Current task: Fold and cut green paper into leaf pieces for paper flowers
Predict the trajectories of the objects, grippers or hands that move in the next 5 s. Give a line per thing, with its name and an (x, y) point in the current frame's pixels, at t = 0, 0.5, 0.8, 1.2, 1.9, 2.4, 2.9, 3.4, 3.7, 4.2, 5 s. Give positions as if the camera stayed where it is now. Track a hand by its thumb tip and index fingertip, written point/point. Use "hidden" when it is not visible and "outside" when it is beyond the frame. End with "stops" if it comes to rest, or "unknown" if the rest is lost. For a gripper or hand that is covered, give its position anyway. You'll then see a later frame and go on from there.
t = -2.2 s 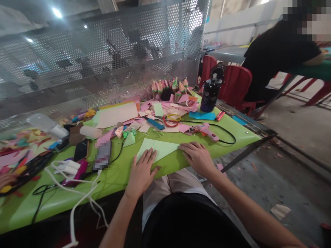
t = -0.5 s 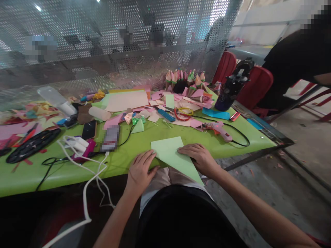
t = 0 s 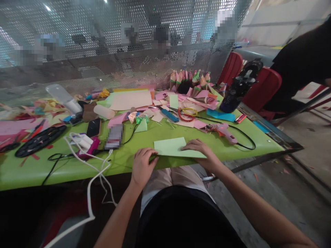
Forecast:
light green folded paper sheet: (173, 148) (174, 139) (173, 141) (173, 141) (179, 151) (181, 137) (172, 145) (174, 148) (175, 149) (176, 150) (172, 147)
left hand: (156, 157)/(157, 154) (155, 150)/(154, 153) (156, 150)/(160, 147) (162, 159)/(164, 151) (161, 160)/(161, 148) (168, 139)/(156, 129) (160, 140)/(151, 124) (163, 149)/(177, 142) (167, 148)/(175, 141) (176, 148)/(175, 137) (152, 138)/(157, 127)
right hand: (186, 152)/(180, 152) (184, 144)/(183, 134) (184, 143)/(181, 133) (181, 155)/(175, 150) (191, 159)/(187, 158) (183, 147)/(183, 144) (196, 151)/(188, 145) (198, 153)/(184, 146) (197, 155)/(181, 147) (196, 155)/(181, 148) (189, 144)/(182, 141)

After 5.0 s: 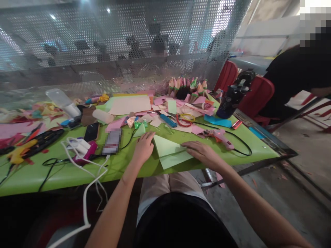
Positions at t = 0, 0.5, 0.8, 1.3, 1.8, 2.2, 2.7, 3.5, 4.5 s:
left hand: (150, 143)/(156, 132) (150, 137)/(154, 136) (150, 135)/(153, 138) (151, 136)/(152, 140) (148, 138)/(154, 138) (157, 145)/(155, 137) (156, 145)/(154, 136) (150, 144)/(152, 139) (153, 144)/(156, 136)
right hand: (188, 150)/(180, 147) (184, 147)/(179, 146) (185, 147)/(181, 149) (184, 149)/(182, 151) (185, 151)/(183, 152) (180, 158)/(173, 152) (179, 159)/(163, 151) (179, 161)/(161, 152) (179, 162)/(162, 153)

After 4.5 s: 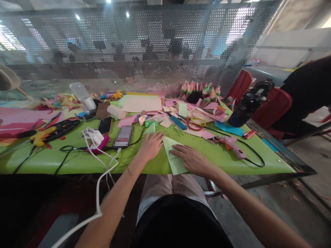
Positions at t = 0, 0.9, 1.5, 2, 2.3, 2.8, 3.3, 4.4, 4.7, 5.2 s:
light green folded paper sheet: (176, 156) (178, 156) (181, 157) (182, 157) (182, 157) (183, 157) (181, 157) (176, 149) stops
left hand: (162, 143)/(166, 136) (167, 146)/(168, 138) (171, 150)/(170, 139) (170, 149)/(171, 138) (171, 148)/(172, 139) (173, 149)/(173, 140) (171, 151)/(177, 146) (169, 155)/(166, 158) (166, 155)/(166, 155) (190, 173)/(188, 156)
right hand: (187, 163)/(170, 152) (186, 162)/(171, 152) (178, 146)/(171, 139) (193, 151)/(184, 146) (199, 156)/(191, 149) (205, 161)/(197, 152) (205, 163)/(191, 154) (193, 150)/(197, 154) stops

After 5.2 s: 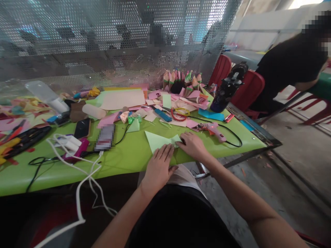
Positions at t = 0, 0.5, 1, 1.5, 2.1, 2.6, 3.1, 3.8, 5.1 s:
blue utility knife: (163, 115) (163, 115) (163, 115) (163, 115) (166, 115) (201, 138) (203, 149) (204, 152) (203, 153)
left hand: (176, 165)/(174, 148) (176, 165)/(174, 148) (157, 168)/(157, 153) (167, 149)/(165, 135) (162, 150)/(165, 147) (163, 150)/(162, 151) (162, 147)/(159, 151) (162, 145)/(169, 141) (176, 160)/(179, 145)
right hand: (178, 142)/(181, 144) (180, 154)/(173, 145) (183, 157)/(176, 148) (167, 119)/(166, 114) (171, 119)/(169, 116) (206, 140)/(198, 136) (207, 154)/(199, 146) (206, 155)/(197, 148) (205, 156)/(197, 148)

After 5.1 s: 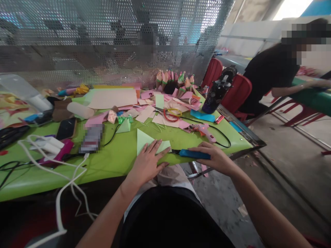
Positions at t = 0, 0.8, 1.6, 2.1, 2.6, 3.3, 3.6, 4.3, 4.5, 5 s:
light green folded paper sheet: (152, 144) (153, 144) (153, 146) (154, 146) (153, 146) (150, 147) (153, 148) (151, 145) (147, 142) (147, 126)
blue utility knife: (194, 154) (184, 159) (172, 163) (170, 164) (160, 167) (161, 156) (158, 118) (153, 117) stops
left hand: (167, 162)/(170, 147) (154, 157)/(160, 147) (157, 159)/(160, 147) (145, 155)/(152, 149) (140, 152)/(151, 148) (142, 148)/(149, 143) (142, 145)/(151, 134) (144, 143)/(143, 141) (141, 139)/(139, 140) (140, 127)/(139, 130)
right hand: (196, 158)/(188, 149) (189, 162)/(180, 153) (178, 166)/(169, 157) (176, 166)/(169, 157) (171, 167)/(163, 158) (170, 159)/(163, 147) (163, 123)/(160, 115) (160, 146)/(152, 132) (158, 135)/(158, 132) (162, 111)/(161, 109)

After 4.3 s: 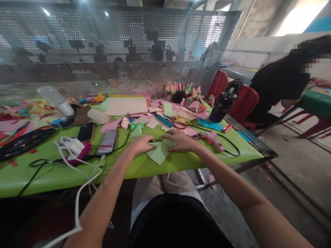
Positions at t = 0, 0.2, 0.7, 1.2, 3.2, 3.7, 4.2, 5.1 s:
light green folded paper sheet: (161, 150) (158, 146) (158, 131) (159, 141) (154, 136) (154, 136) (154, 137) (156, 140)
red-handled scissors: (179, 125) (179, 125) hidden hidden hidden (179, 146) stops
left hand: (155, 147)/(154, 146) (152, 143)/(150, 145) (153, 132)/(150, 135) (158, 134)/(156, 138) (151, 129)/(149, 133) (151, 129)/(149, 133) (151, 130)/(150, 133) (155, 132)/(153, 135)
right hand: (169, 151)/(162, 137) (168, 140)/(168, 137) (172, 118)/(171, 116) (165, 133)/(166, 135) unknown

